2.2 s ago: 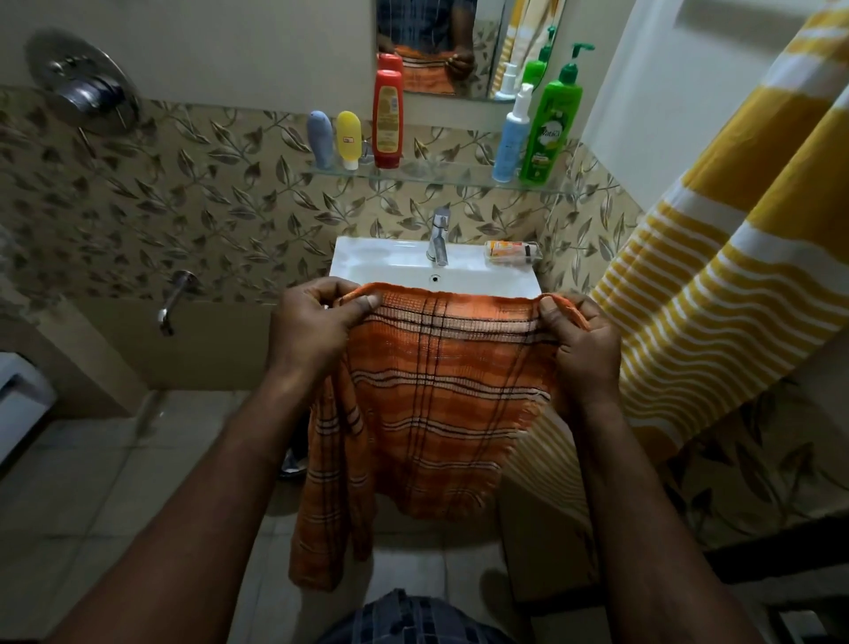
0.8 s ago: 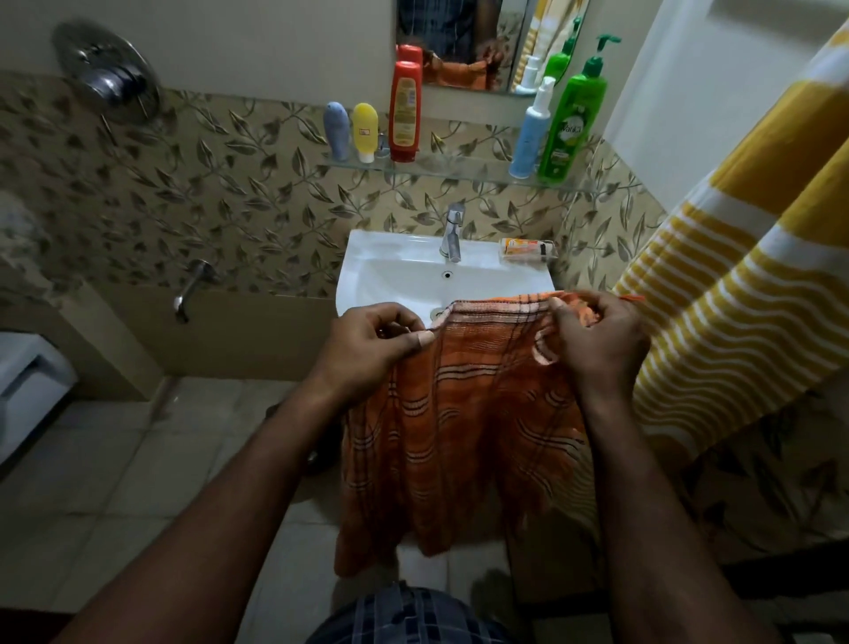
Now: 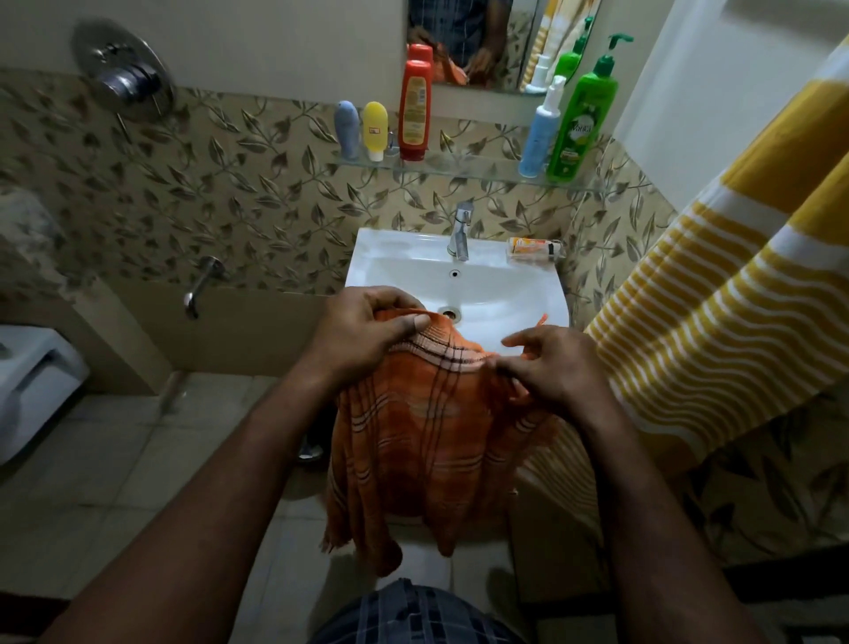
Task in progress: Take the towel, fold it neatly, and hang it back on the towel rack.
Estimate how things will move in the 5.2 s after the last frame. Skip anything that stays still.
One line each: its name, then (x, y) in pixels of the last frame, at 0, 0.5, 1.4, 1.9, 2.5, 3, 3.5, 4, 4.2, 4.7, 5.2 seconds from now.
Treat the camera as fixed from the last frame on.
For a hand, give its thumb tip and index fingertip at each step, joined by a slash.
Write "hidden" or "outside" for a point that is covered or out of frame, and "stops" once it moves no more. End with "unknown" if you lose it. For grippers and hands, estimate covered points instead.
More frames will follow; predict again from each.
orange plaid towel: (427, 425) (450, 428) (430, 445) (448, 438) (440, 457) (450, 424) (453, 449) (447, 426) (449, 420) (460, 408) (474, 414)
left hand: (424, 317)/(422, 315) (466, 331)/(454, 330) (448, 343)/(443, 349) (417, 370)/(429, 372) (454, 350)/(459, 350) (408, 355)/(415, 349) (436, 346)/(448, 355) (383, 344)/(392, 338) (361, 339)/(371, 329) (391, 334)/(399, 324) (394, 329)/(394, 328)
right hand: (493, 359)/(501, 345) (479, 327)/(497, 349) (452, 353)/(469, 356) (473, 302)/(486, 312) (442, 372)/(448, 359) (490, 295)/(505, 300) (452, 368)/(461, 337) (490, 310)/(501, 327) (526, 297)/(532, 319) (550, 300)/(554, 326) (564, 306)/(562, 326)

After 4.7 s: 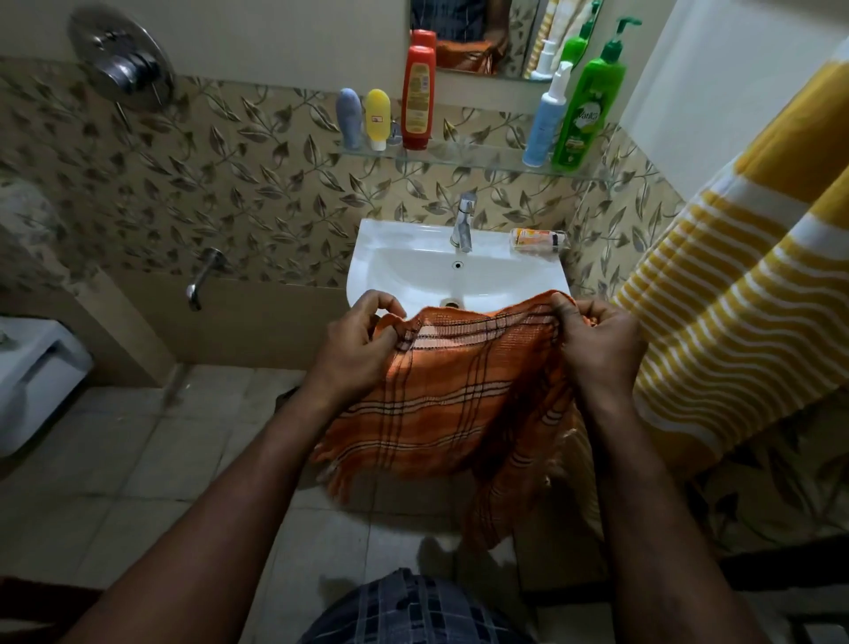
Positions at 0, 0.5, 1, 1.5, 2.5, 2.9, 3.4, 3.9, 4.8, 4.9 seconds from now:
orange plaid towel: (464, 398) (478, 405) (443, 462) (429, 456) (434, 452) (412, 462) (428, 458) (458, 447) (427, 458) (431, 458)
left hand: (396, 324)/(403, 315) (399, 320)/(398, 318) (440, 368)/(484, 338) (467, 352)/(463, 357) (477, 333)/(467, 348) (479, 334)/(473, 339) (477, 333)/(471, 332) (488, 333)/(464, 336) (489, 346)/(476, 344) (487, 346)/(479, 341)
right hand: (556, 290)/(560, 317) (570, 296)/(568, 317) (500, 321)/(490, 306) (488, 332)/(494, 304) (516, 351)/(498, 340) (504, 333)/(500, 324) (500, 332)/(509, 315) (508, 338)/(513, 319) (491, 349)/(493, 336) (495, 345)/(497, 335)

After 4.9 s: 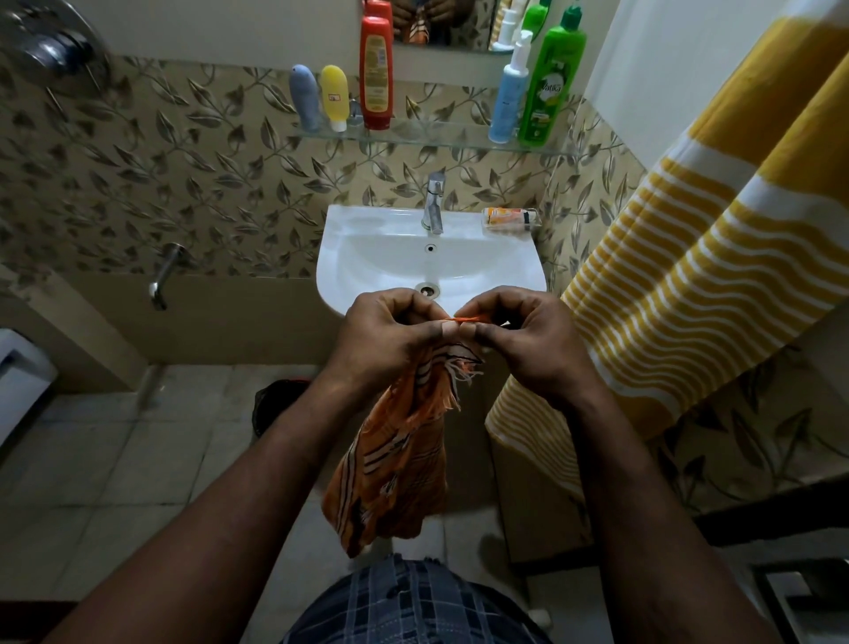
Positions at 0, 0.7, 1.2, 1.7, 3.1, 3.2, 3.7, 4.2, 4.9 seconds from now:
orange plaid towel: (401, 445) (448, 419) (455, 398) (457, 375) (416, 351) (426, 344) (457, 324) (458, 341) (460, 346)
left hand: (452, 328)/(444, 324) (468, 316)/(464, 314) (474, 296)/(475, 290) (469, 302)/(469, 292) (457, 288)/(455, 296) (457, 269)/(456, 280) (483, 270)/(490, 280) (498, 291)/(508, 300) (489, 289)/(473, 288)
right hand: (460, 327)/(462, 316) (467, 322)/(476, 283) (481, 303)/(493, 296) (488, 261)/(494, 258) (500, 225)/(503, 221) (513, 224)/(515, 222) (531, 224)/(529, 221) (545, 236)/(542, 230) (579, 262)/(581, 262)

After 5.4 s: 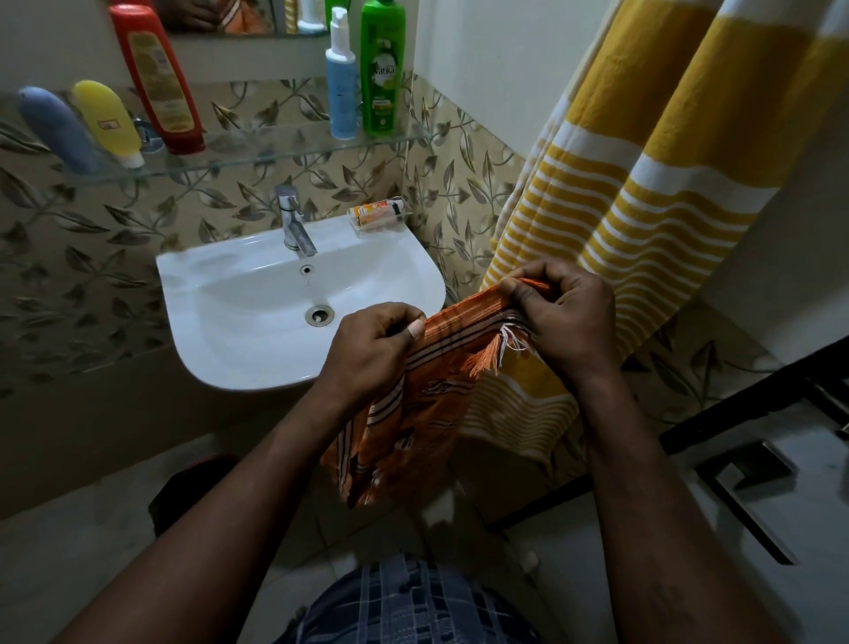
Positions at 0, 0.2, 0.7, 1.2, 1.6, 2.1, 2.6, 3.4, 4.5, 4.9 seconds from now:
orange plaid towel: (418, 405) (422, 405) (420, 411) (416, 419) (407, 440) (428, 415) (433, 425) (414, 405) (399, 434) (408, 427)
left hand: (418, 321)/(426, 332) (418, 321)/(423, 341) (420, 319)/(423, 335) (421, 316)/(419, 334) (437, 341)/(439, 343) (412, 365)/(422, 361) (461, 361)/(460, 357) (415, 333)/(394, 340) (431, 331)/(432, 335) (417, 347)/(419, 328)
right hand: (504, 280)/(508, 279) (504, 276)/(509, 275) (504, 298)/(512, 289) (499, 326)/(477, 323) (443, 353)/(450, 348) (465, 315)/(467, 309) (489, 298)/(491, 298) (498, 293)/(502, 291) (439, 342)/(436, 326) (457, 325)/(461, 319)

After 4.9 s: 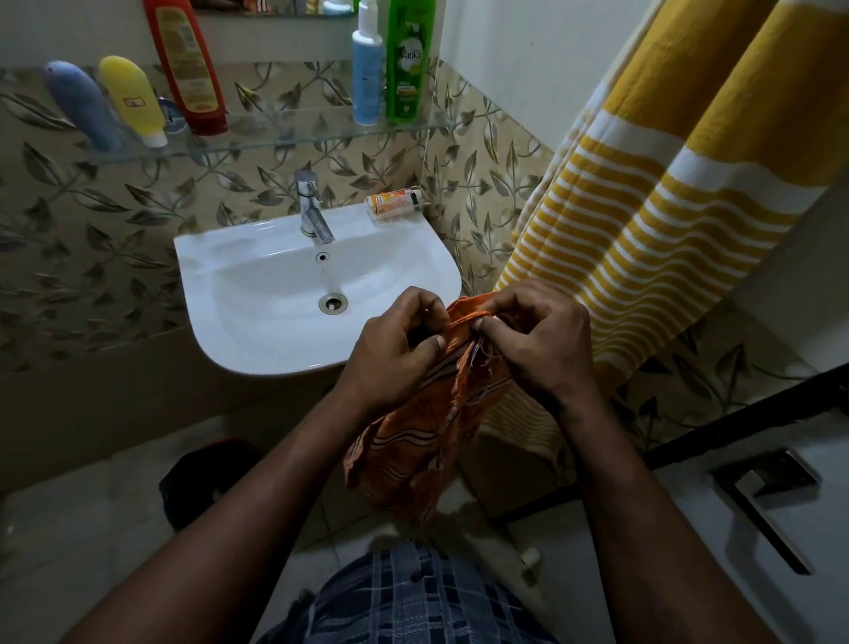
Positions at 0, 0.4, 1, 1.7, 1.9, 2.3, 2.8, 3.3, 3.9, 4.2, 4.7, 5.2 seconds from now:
orange plaid towel: (427, 418) (447, 402) (439, 406) (443, 390) (442, 376) (434, 364) (436, 373) (431, 381) (414, 424) (429, 406) (445, 397) (439, 396)
left hand: (438, 339)/(442, 320) (439, 333)/(437, 324) (479, 327)/(474, 327) (444, 332)/(415, 353) (427, 298)/(406, 337) (416, 289)/(395, 321) (413, 288)/(406, 282) (409, 280)/(408, 293) (452, 313)/(450, 319) (424, 320)/(427, 310) (438, 319)/(453, 312) (463, 326)/(465, 325)
right hand: (481, 318)/(485, 312) (501, 300)/(506, 297) (509, 288)/(513, 283) (544, 261)/(551, 260) (548, 260)/(560, 258) (540, 266)/(554, 265) (542, 272)/(555, 269) (531, 289)/(549, 268) (452, 329)/(468, 331) (474, 307)/(486, 314) (490, 297)/(499, 296) (498, 284)/(503, 280)

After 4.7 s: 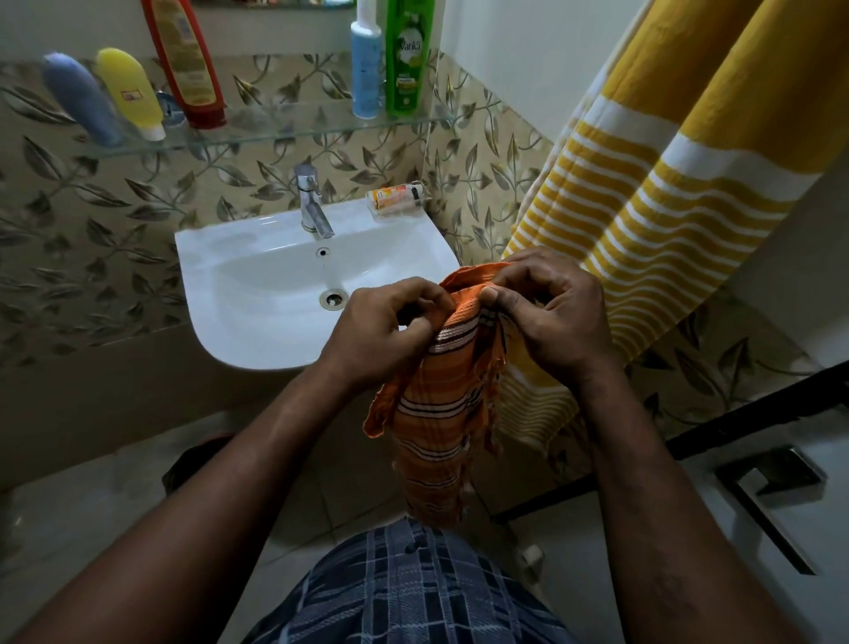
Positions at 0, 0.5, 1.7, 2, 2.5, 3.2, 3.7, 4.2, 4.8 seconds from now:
orange plaid towel: (440, 392) (434, 390) (426, 394) (432, 397) (403, 427) (435, 403) (423, 412) (386, 425) (430, 406)
left hand: (434, 313)/(450, 305) (458, 320)/(461, 319) (422, 306)/(423, 304) (433, 307)/(430, 304) (443, 320)/(441, 313) (415, 311)/(422, 316) (445, 321)/(453, 322) (437, 325)/(443, 326) (398, 322)/(423, 312)
right hand: (486, 290)/(496, 289) (495, 277)/(499, 273) (496, 295)/(510, 301) (500, 295)/(511, 297) (436, 342)/(445, 313) (488, 304)/(490, 305) (452, 352)/(458, 315) (433, 348)/(444, 319) (458, 323)/(469, 318)

